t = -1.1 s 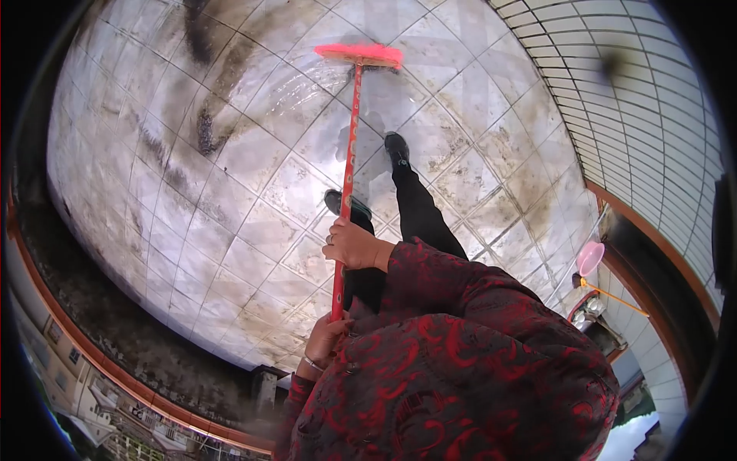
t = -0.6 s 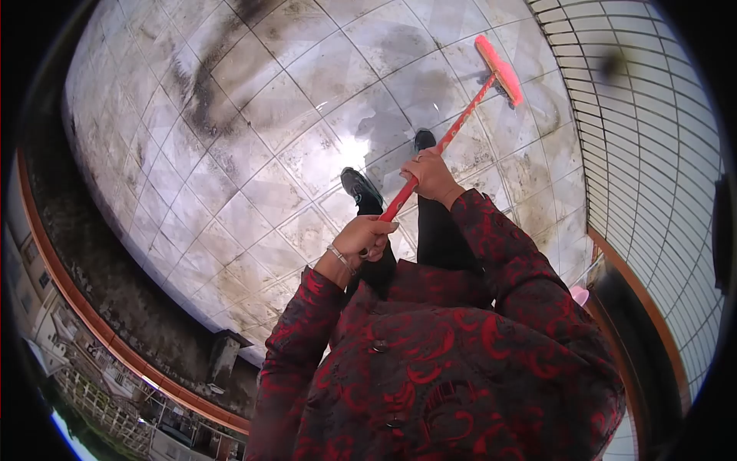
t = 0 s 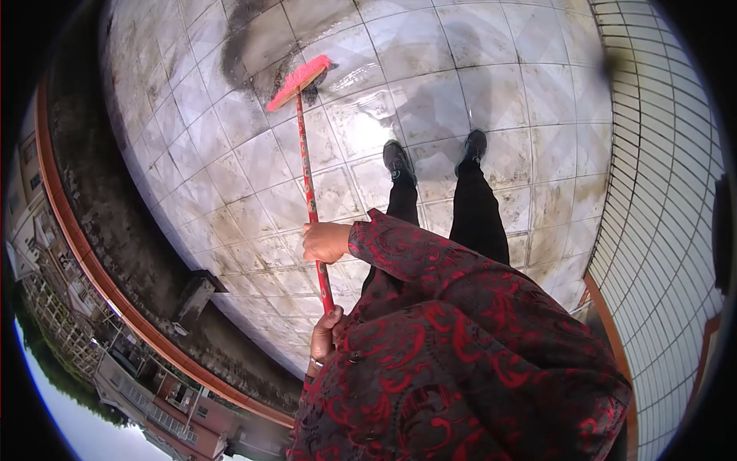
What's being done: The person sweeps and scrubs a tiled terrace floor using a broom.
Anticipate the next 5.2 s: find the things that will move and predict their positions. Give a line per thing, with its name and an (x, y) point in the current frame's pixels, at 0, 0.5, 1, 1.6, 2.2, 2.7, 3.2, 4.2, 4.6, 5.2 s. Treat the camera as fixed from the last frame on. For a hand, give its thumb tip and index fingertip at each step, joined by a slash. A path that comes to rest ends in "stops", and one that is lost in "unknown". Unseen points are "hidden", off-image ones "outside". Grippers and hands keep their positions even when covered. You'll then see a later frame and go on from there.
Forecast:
red long-handled broom with pink bristles: (307, 179) (386, 169) (276, 218) (424, 83) outside outside outside outside (202, 154) (221, 182)
small dark gray rag: hidden hidden hidden hidden outside outside outside outside (163, 119) (168, 198)
left hand: (338, 311)/(338, 319) (343, 306)/(345, 312) (308, 332)/(311, 342) (369, 184)/(362, 196) (319, 126)/(322, 136) (460, 44)/(449, 52) outside (378, 43)/(360, 61) (244, 219)/(250, 238) (267, 204)/(278, 214)
right hand: (322, 258)/(324, 255) (360, 248)/(362, 245) (295, 287)/(300, 284) (388, 136)/(394, 134) (324, 88)/(324, 85) (454, 23)/(458, 21) outside (396, 35)/(396, 31) (250, 181)/(247, 177) (285, 181)/(282, 179)

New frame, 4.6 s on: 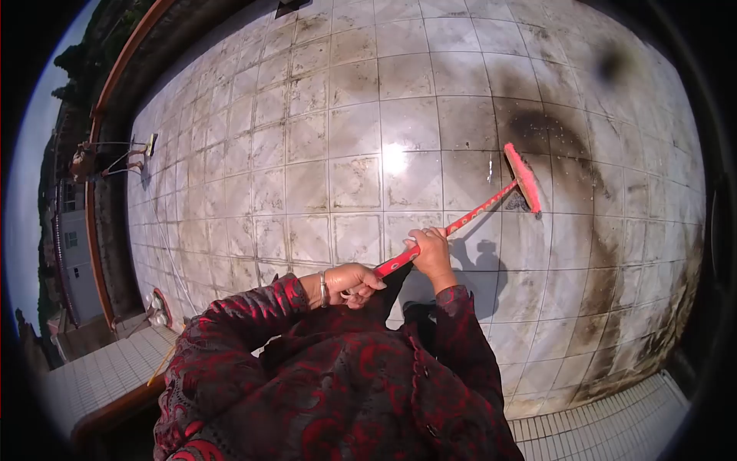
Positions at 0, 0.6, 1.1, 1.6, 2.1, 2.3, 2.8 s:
red long-handled broom with pink bristles: (458, 224) (422, 235) (437, 346) (422, 348) (257, 348) (205, 342) (185, 318)
small dark gray rag: (521, 203) (439, 147) (489, 171) stops
left hand: (382, 289)/(364, 290) (389, 316)/(378, 324) (387, 384)/(383, 390) (312, 380)/(320, 379) (293, 423)/(297, 422) (301, 424)/(305, 424) (254, 401)/(260, 400)
right hand: (408, 244)/(413, 241) (395, 274)/(398, 271) (417, 347)/(421, 343) (415, 353)/(419, 349) (248, 343)/(250, 340) (193, 337)/(197, 333) (185, 321)/(186, 317)

